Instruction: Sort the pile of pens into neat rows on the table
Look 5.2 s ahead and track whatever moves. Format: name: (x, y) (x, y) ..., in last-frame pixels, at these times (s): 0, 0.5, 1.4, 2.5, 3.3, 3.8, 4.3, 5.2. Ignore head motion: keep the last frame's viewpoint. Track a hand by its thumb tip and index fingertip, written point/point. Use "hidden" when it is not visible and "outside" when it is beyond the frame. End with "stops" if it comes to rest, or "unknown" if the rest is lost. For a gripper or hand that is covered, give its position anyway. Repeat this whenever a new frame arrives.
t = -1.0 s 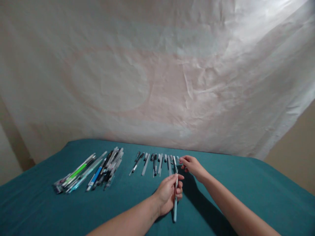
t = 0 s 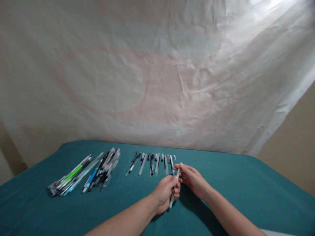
small pen tip cone: (179, 168) (179, 167) (178, 166) (178, 165) (175, 164) (176, 162) (176, 161) hidden
sheet of paper with writing: (277, 233) (277, 233) (256, 231) (261, 216) (260, 212) stops
right hand: (181, 166)/(176, 168) (182, 165)/(176, 167) (216, 194)/(210, 188) (210, 186)/(206, 183) (175, 162)/(172, 166) (177, 161)/(178, 166) (176, 161)/(176, 161) (176, 164)/(176, 169)

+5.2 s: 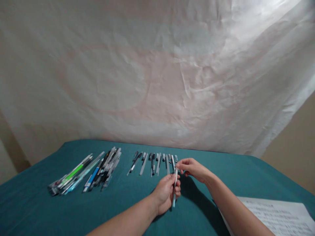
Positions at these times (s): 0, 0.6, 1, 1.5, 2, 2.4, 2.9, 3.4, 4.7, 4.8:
white pen barrel: (175, 187) (179, 192) (180, 192) (179, 192) (174, 184) (178, 172) (184, 170) stops
thin pen refill with clear end: hidden (191, 163) (182, 169) (180, 171) (180, 172) (180, 172) (180, 172) (180, 172) hidden hidden
small dark pen end plug: hidden hidden hidden hidden hidden hidden hidden hidden (165, 201) (175, 206)
left hand: (177, 174)/(179, 177) (184, 180)/(184, 184) (184, 181)/(184, 185) (185, 181)/(183, 184) (175, 172)/(177, 176) (177, 173)/(177, 178) (176, 171)/(175, 171) (124, 156)/(122, 156) (175, 173)/(173, 177) (179, 177)/(177, 182)
right hand: (178, 164)/(178, 169) (197, 148)/(195, 150) (182, 160)/(182, 157) (180, 162)/(180, 159) (180, 161)/(179, 166) (181, 158)/(180, 161) (183, 159)/(183, 159) (184, 161)/(183, 161) (184, 154)/(180, 160) (180, 158)/(179, 166)

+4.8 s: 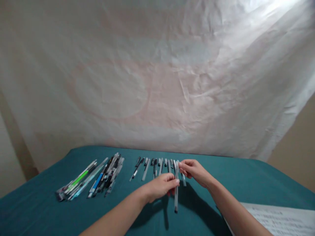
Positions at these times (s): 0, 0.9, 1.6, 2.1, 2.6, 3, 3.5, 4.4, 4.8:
frosted gray pen barrel: (177, 187) (170, 198) (166, 202) (169, 202) (170, 201) (170, 201) (170, 200) (170, 200) (170, 193)
frosted gray pen cap: (177, 167) (173, 174) (173, 174) (190, 165) (188, 164) (188, 164) (187, 164) stops
small dark pen end plug: (176, 211) (167, 220) (160, 223) (167, 221) (168, 221) (167, 221) (167, 220) (167, 219) (173, 212)
left hand: (180, 181)/(179, 186) (174, 174)/(176, 180) (173, 174)/(175, 181) (174, 178)/(179, 182) (175, 180)/(179, 180) (175, 180)/(179, 180) (175, 179)/(179, 180) (175, 179)/(179, 181) (170, 172)/(173, 173)
right hand: (181, 163)/(180, 170) (173, 170)/(176, 176) (172, 170)/(176, 178) (189, 160)/(189, 164) (189, 164)/(188, 164) (189, 164)/(189, 165) (191, 165)/(189, 163) (187, 164)/(187, 164) (172, 169)/(174, 177)

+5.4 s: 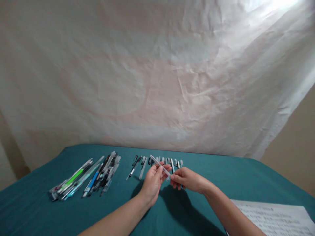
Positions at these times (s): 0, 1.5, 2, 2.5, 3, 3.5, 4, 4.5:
small dark pen end plug: hidden (175, 173) (174, 173) (174, 174) (173, 172) (173, 172) (183, 166) (183, 166)
right hand: (170, 176)/(172, 186) (174, 170)/(176, 181) (174, 171)/(176, 181) (172, 174)/(176, 180) (172, 173)/(174, 176) (172, 174)/(173, 177) (183, 168)/(183, 169) (186, 166)/(184, 166)

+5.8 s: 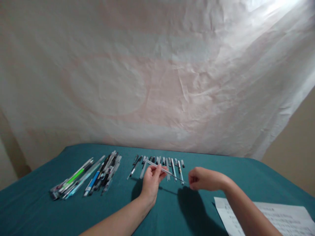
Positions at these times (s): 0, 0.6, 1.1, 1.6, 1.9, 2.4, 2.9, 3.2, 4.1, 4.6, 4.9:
frosted gray pen barrel: (158, 167) (160, 169) (162, 170) (174, 181) (177, 180) (193, 172) (189, 173) stops
thin black pen refill: (177, 178) (193, 169) (187, 172) (187, 174) (188, 176) (188, 176) (188, 176) (188, 176) (188, 176) (188, 176) hidden
clear pen with black grip: hidden hidden hidden hidden hidden hidden hidden hidden hidden (111, 172) (145, 171)
clear pen cap with black clip: hidden hidden hidden hidden hidden hidden hidden hidden hidden (120, 155) (155, 157)
left hand: (160, 166)/(160, 168) (162, 168)/(161, 169) (163, 168)/(163, 170) (176, 178)/(174, 180) (178, 180)/(176, 184) (172, 175)/(176, 183) (172, 174)/(176, 183) (172, 174)/(172, 176) (115, 161)/(114, 160) (120, 160)/(118, 161) (149, 165)/(149, 168)
right hand: (194, 187)/(192, 187) (205, 179)/(207, 185) (193, 185)/(196, 190) (177, 172)/(178, 179) (178, 168)/(179, 173) (190, 164)/(190, 168) (189, 165)/(189, 169) (189, 166)/(189, 169) (189, 166)/(190, 169) (189, 165)/(190, 169) (188, 161)/(188, 165)

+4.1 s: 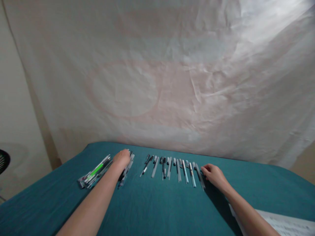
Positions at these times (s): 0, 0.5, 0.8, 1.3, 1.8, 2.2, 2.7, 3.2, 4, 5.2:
clear pen with black grip: hidden (127, 168) (157, 169) (183, 194) (180, 199) (176, 201) (181, 203) (185, 203) (189, 206) (188, 203)
clear pen cap with black clip: hidden (134, 153) (167, 156) (191, 174) (188, 177) (184, 175) (196, 164) (205, 164) stops
left hand: (130, 158)/(129, 157) (134, 158)/(132, 158) (162, 164)/(162, 167) (190, 184)/(190, 185) (187, 177)/(190, 182) (185, 177)/(185, 183) (185, 179)/(191, 186) (191, 188)/(194, 186) (193, 188)/(194, 186) (190, 183)/(190, 184)
right hand: (202, 168)/(202, 171) (202, 167)/(202, 171) (200, 162)/(201, 167) (190, 167)/(193, 174) (185, 170)/(190, 177) (183, 171)/(187, 179) (197, 160)/(197, 166) (204, 165)/(204, 163) (206, 168)/(206, 167) (191, 171)/(191, 178)

